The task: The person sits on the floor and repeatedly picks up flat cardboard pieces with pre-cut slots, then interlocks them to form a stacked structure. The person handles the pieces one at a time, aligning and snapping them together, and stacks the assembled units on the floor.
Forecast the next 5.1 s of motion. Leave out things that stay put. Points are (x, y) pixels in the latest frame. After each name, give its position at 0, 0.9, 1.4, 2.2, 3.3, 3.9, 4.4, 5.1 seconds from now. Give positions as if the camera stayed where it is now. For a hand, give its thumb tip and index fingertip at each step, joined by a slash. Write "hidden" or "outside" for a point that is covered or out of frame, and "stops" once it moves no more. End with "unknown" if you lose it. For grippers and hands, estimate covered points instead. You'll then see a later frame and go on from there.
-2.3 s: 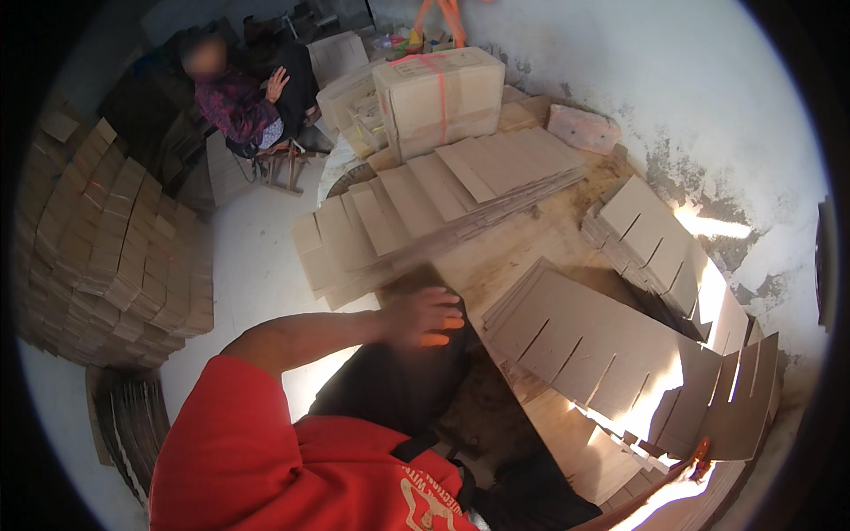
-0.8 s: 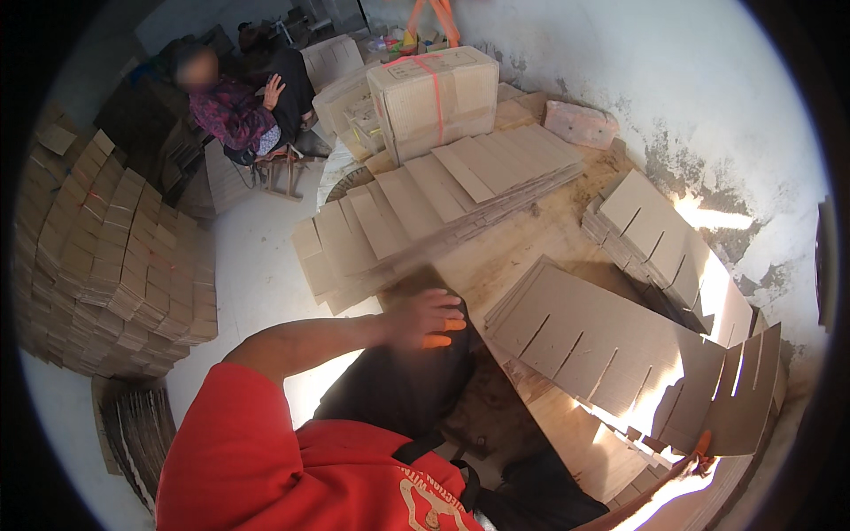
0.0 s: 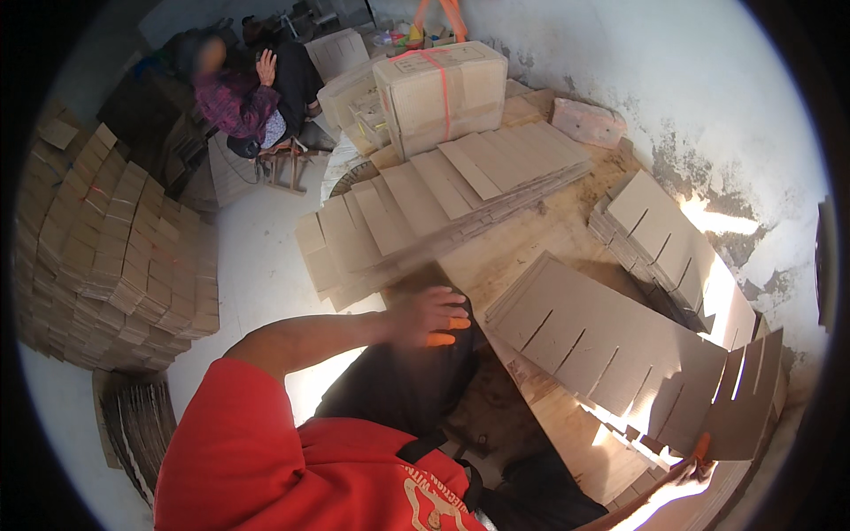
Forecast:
interlocked cardboard divider assembly: (627, 362) (626, 361) (638, 362) (686, 393) (688, 402) (681, 422) (679, 411) (683, 395)
long slotted cardboard strip: (683, 252) (683, 252) (683, 252) (686, 265) (710, 271) (704, 306) (680, 369) (686, 374)
long slotted cardboard strip: hidden hidden hidden hidden hidden hidden (721, 297) (702, 277)
left hand: (449, 341)/(465, 324) (449, 340)/(464, 324) (461, 298)/(466, 277) (700, 324)/(712, 314) (736, 329)/(738, 329) (710, 385)/(712, 386) (726, 384)/(732, 369) (712, 319)/(712, 320)
right hand: (699, 458)/(703, 454) (699, 449)/(711, 445) (692, 454)/(701, 445) (698, 451)/(688, 456) (700, 443)/(691, 447) (708, 445)/(709, 449) (693, 474)/(704, 469) (704, 470)/(699, 472)

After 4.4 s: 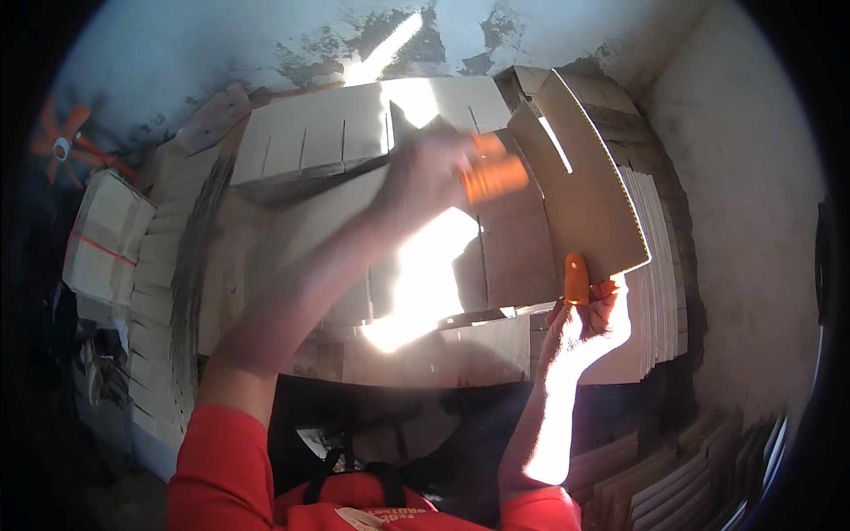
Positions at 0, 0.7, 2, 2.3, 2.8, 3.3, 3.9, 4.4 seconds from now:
interlocked cardboard divider assembly: (471, 259) (450, 245) (445, 272) (427, 290) (376, 313) (359, 285) (381, 308) (361, 328)
long slotted cardboard strip: (365, 126) (362, 125) (389, 135) (358, 147) (290, 187) (277, 246) (294, 319) hidden
left hand: (491, 178)/(482, 157) (437, 134)/(437, 134) (464, 162)/(493, 135) (452, 191)/(483, 160) (395, 184)/(421, 159) (436, 259)/(439, 259) (319, 367)/(300, 319) (262, 347)/(254, 326)
right hand: (579, 285)/(586, 269) (582, 278)/(580, 282) (542, 269)/(588, 230) (552, 277)/(578, 235) (501, 295)/(544, 255) (491, 289)/(546, 236) (557, 189)/(554, 111) (480, 182)/(480, 128)

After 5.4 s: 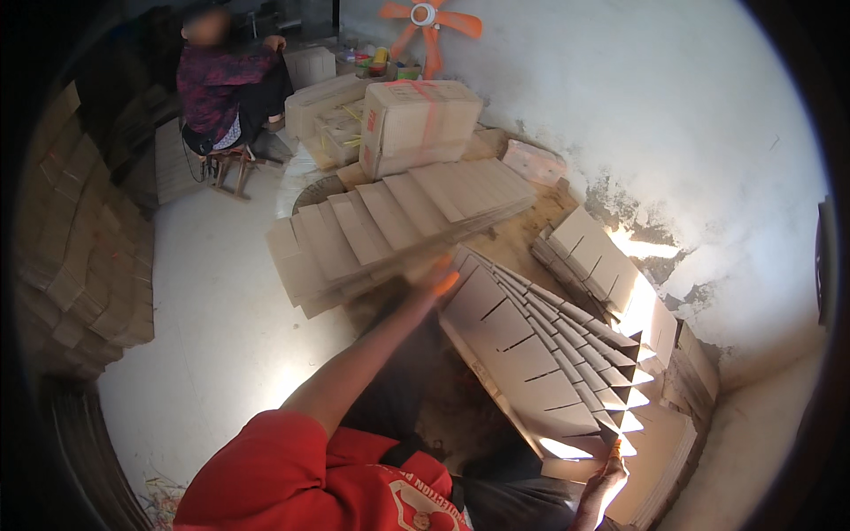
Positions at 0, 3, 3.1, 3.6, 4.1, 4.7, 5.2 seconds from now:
interlocked cardboard divider assembly: (545, 358) (543, 349) (543, 349) (545, 339) stops
left hand: (453, 275)/(451, 259) (416, 276)/(417, 254) (415, 251)/(424, 243) (470, 197)/(470, 198) (483, 232)/(488, 225) (513, 232)/(523, 225) (503, 249)/(508, 241)

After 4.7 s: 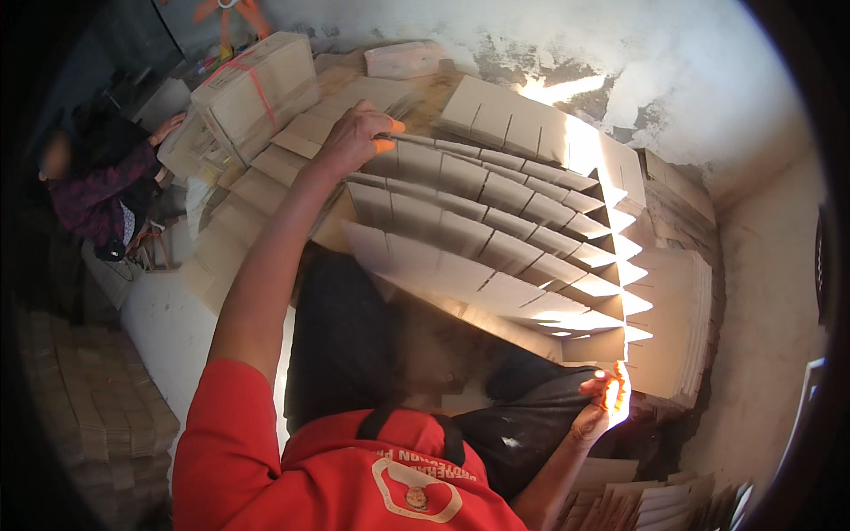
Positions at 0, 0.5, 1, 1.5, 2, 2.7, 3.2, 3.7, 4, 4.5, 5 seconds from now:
interlocked cardboard divider assembly: (491, 232) (487, 232) (493, 234) (526, 247) (517, 244) (513, 242) (505, 245) (494, 235) (487, 233) (483, 232) (480, 228)
short slotted cardboard sheet: (660, 319) (660, 319) (660, 319) (660, 319) (660, 319) (657, 315) (735, 273) (664, 246) (653, 241) (641, 236) (633, 229)
left hand: (386, 142)/(394, 129) (385, 165)/(386, 154) (388, 170)/(391, 162) (445, 206)/(451, 188) (465, 249)/(461, 237) (470, 209)/(474, 193) (514, 288)/(526, 263) (548, 301)/(557, 281) (544, 294)/(547, 287) stops
right hand: (617, 381)/(620, 362) (612, 378)/(622, 362) (612, 357)/(611, 359) (634, 376)/(648, 365) (650, 370)/(676, 361) (666, 364)/(684, 364) (756, 330)/(775, 303) (707, 292)/(721, 244) (696, 286)/(708, 237) (685, 279)/(697, 233) (678, 264)/(681, 214)

